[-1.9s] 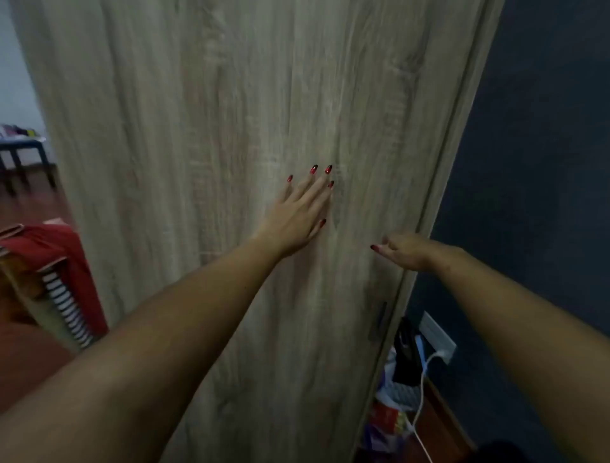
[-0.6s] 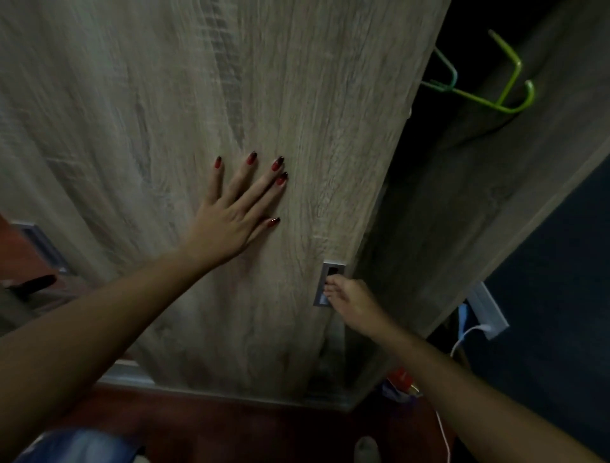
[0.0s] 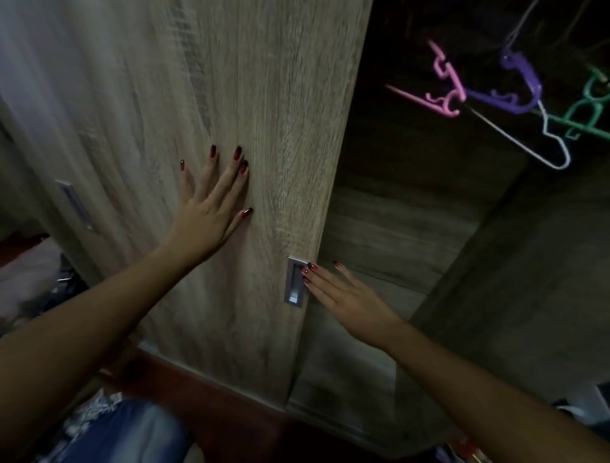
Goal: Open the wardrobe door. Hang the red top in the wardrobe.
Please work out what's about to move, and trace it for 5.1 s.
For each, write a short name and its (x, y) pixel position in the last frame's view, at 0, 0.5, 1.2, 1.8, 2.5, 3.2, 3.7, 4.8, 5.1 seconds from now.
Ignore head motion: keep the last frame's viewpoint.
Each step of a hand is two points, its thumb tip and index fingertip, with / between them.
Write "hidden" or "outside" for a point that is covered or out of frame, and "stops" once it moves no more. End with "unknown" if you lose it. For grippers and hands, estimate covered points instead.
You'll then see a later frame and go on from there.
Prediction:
wooden sliding wardrobe door: (191, 200) (138, 182) (125, 180) (104, 38) stops
red polo shirt: outside outside outside outside outside outside outside outside (222, 236)
left hand: (245, 206)/(237, 162) (199, 196)/(187, 152) (185, 197)/(168, 151) (182, 282)/(162, 246) outside outside outside outside (151, 138)/(110, 108)
right hand: (337, 302)/(313, 280) (300, 288)/(275, 258) (280, 269)/(249, 243) (266, 307)/(239, 275) outside outside outside outside (210, 33)/outside

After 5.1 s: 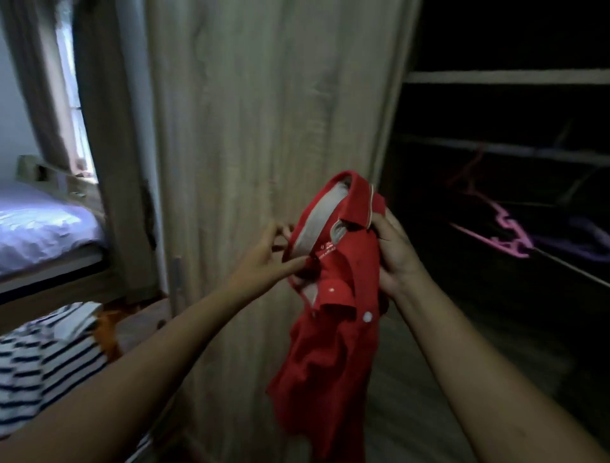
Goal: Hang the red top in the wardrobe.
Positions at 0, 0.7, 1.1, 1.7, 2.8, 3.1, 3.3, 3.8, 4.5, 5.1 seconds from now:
red polo shirt: (334, 329) (521, 377) (422, 327) (413, 320) (448, 360) (456, 382) (475, 401) (492, 415) (503, 401) (434, 290)
pink plastic hanger: (488, 218) (488, 218) (476, 203) (488, 220) (484, 279) (503, 308) (510, 316) (521, 298) (494, 261) (442, 181)
left hand: (313, 264)/(292, 245) (415, 265)/(447, 255) (430, 229)/(451, 216) (414, 230)/(427, 211) (433, 231)/(453, 231) (400, 257)/(422, 259) (418, 262)/(444, 260) (433, 287)/(439, 283) (417, 256)/(427, 258) (386, 226)/(397, 214)
right hand: (354, 213)/(351, 196) (604, 253)/(598, 246) (495, 212)/(506, 200) (494, 250)/(505, 236) (525, 321)/(515, 328) (539, 331)/(530, 341) (525, 322)/(521, 328) (521, 287)/(519, 301) (608, 308)/(592, 310) (439, 207)/(429, 208)

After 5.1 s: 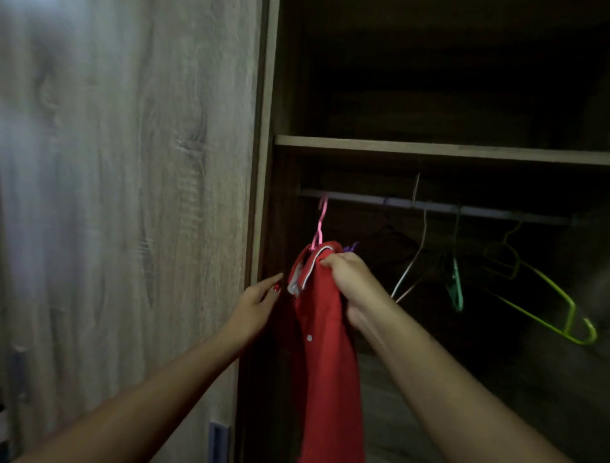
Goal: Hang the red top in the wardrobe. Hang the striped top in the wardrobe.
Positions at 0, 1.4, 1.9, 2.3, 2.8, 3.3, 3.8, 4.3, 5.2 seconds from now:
red polo shirt: (326, 353) (309, 261) stops
pink plastic hanger: (318, 239) (314, 224) stops
left hand: (277, 286)/(287, 271) (225, 281)/(226, 248) outside outside outside outside outside outside (114, 325)/(128, 336)
right hand: (322, 263)/(313, 264) (268, 262)/(261, 256) outside outside outside outside outside outside (302, 327)/(311, 331)

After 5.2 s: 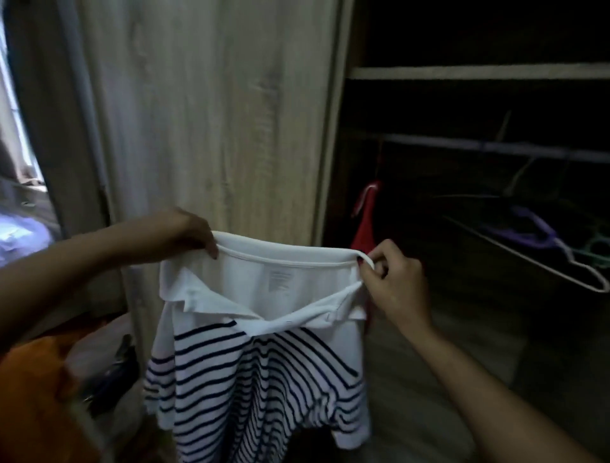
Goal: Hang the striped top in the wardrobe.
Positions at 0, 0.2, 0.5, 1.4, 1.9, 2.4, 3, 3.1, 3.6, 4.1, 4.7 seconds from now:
white and navy striped top: (262, 353) (348, 345) (359, 319) (372, 303) (380, 329) (401, 343) (411, 385) (413, 377) (410, 362) (473, 385) (468, 312)
purple plastic hanger: (524, 229) (524, 229) (524, 229) (484, 180) (548, 235) (464, 271) (463, 278) (473, 263) (460, 242) (545, 239) (392, 117)
left hand: (211, 244)/(220, 254) (278, 227)/(292, 233) (352, 220)/(368, 223) (365, 219)/(381, 224) (368, 235)/(388, 229) (365, 228)/(390, 214) (378, 251)/(381, 252) (379, 241)/(367, 253) (366, 235)/(365, 240) (380, 236)/(383, 233) (321, 206)/(310, 168)
right hand: (366, 261)/(374, 265) (419, 238)/(420, 239) (488, 206)/(495, 191) (469, 213)/(462, 209) (491, 252)/(472, 251) (455, 272)/(438, 305) (423, 252)/(429, 274) (429, 242)/(434, 262) (494, 282)/(489, 275) (545, 280)/(520, 282) (464, 204)/(470, 195)

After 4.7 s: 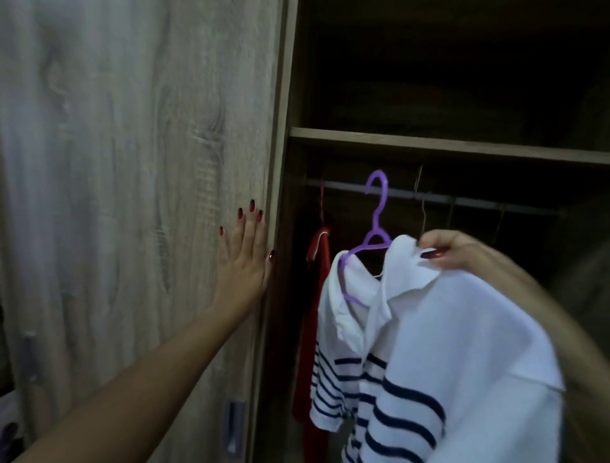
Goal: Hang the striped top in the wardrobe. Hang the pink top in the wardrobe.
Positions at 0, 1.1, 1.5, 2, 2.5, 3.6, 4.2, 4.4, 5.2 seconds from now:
white and navy striped top: (419, 363) (340, 396) (320, 337) (339, 323) (349, 323) (397, 278) stops
purple plastic hanger: (372, 246) (327, 282) (353, 194) (357, 209) (352, 213) hidden hidden hidden hidden
left hand: (270, 254)/(258, 217) (269, 253)/(258, 218) (268, 251)/(258, 219) (267, 250)/(258, 218) (267, 249)/(257, 217) (11, 375)/(3, 337) outside outside outside
right hand: (405, 260)/(411, 255) (357, 295)/(350, 291) (345, 217)/(343, 208) (348, 248)/(343, 248) (356, 249)/(356, 231) (98, 361)/(82, 344) outside outside outside

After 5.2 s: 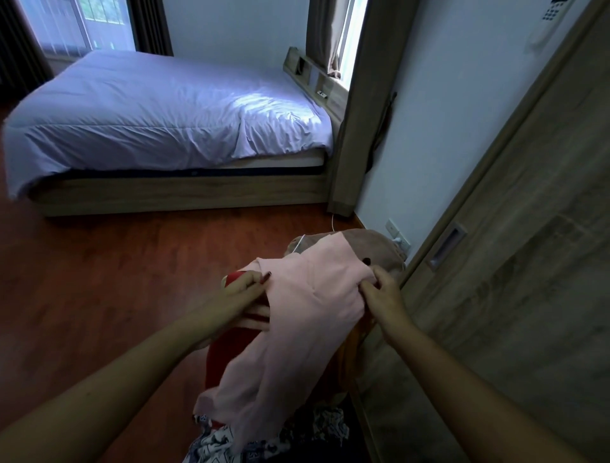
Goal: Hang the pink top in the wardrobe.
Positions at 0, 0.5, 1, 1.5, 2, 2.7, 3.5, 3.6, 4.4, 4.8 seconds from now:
pink polo shirt: (295, 329) (319, 338) (301, 352) (288, 354) outside hidden hidden hidden hidden hidden
left hand: (279, 280)/(278, 292) (278, 293)/(268, 293) (291, 294)/(291, 277) (255, 243)/(285, 255) (485, 302)/(483, 282) unknown
right hand: (359, 274)/(352, 272) (404, 300)/(395, 299) (321, 272)/(342, 233) (377, 237)/(366, 239) (498, 303)/(485, 302) unknown

